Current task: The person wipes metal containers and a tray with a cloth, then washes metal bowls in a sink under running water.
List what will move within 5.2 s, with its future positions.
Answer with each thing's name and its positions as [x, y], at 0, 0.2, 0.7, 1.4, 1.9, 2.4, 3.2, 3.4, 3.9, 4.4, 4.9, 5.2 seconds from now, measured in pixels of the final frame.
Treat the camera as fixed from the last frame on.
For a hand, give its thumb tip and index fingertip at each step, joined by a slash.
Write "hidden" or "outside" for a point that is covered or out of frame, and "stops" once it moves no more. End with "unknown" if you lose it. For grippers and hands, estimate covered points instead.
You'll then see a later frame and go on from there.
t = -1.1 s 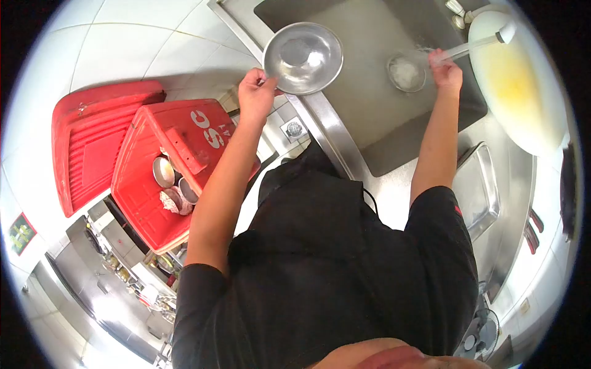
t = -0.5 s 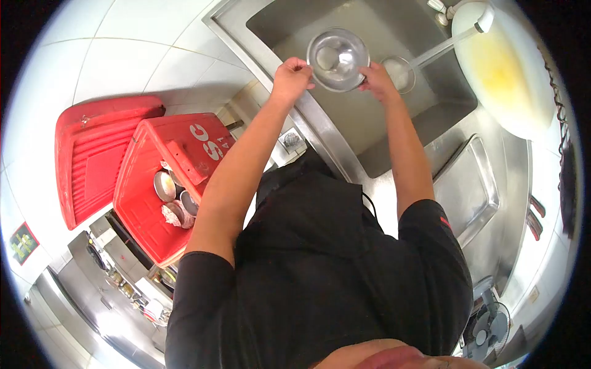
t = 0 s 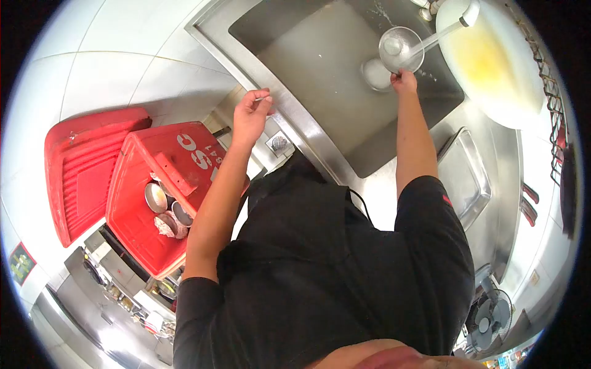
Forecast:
shiny stainless steel bowl: [401, 50] [397, 54] [290, 40] [214, 89] [211, 130] [182, 201] [245, 326] [256, 328] [269, 346] [284, 349] [280, 363] [274, 368]
left hand: [268, 98]/[270, 94] [265, 101]/[266, 96] [277, 82]/[270, 77] [205, 120]/[204, 125] [209, 159]/[207, 165] [193, 221]/[194, 229] [258, 327]/[261, 328] [268, 329]/[270, 330] [278, 346]/[279, 346] [291, 348]/[292, 348] [286, 363]/[287, 364] outside
right hand: [398, 68]/[398, 68] [390, 65]/[386, 64] [316, 54]/[315, 51] outside outside [281, 69]/[280, 52] [234, 286]/[230, 287] [233, 286]/[231, 285] [230, 326]/[228, 326] [251, 341]/[248, 340] [246, 357]/[241, 357] [249, 359]/[248, 361]

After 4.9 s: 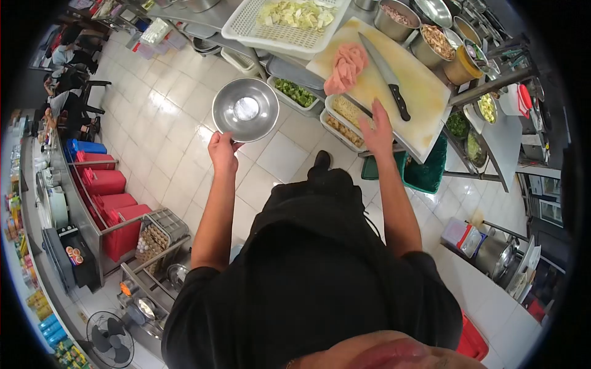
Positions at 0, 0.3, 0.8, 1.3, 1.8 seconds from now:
shiny stainless steel bowl: [246, 110] [250, 68] [299, 14] [376, 12] [359, 17]
pink cloth: [346, 67] [349, 55] [372, 100] [377, 12] [370, 21]
left hand: [230, 132]/[228, 137] [233, 88]/[233, 85] [275, 23]/[277, 21] [345, 11]/[345, 11] [337, 11]/[332, 12]
right hand: [360, 117]/[375, 101] [339, 55]/[341, 43] [367, 91]/[367, 84] [372, 1]/outside [383, 3]/outside

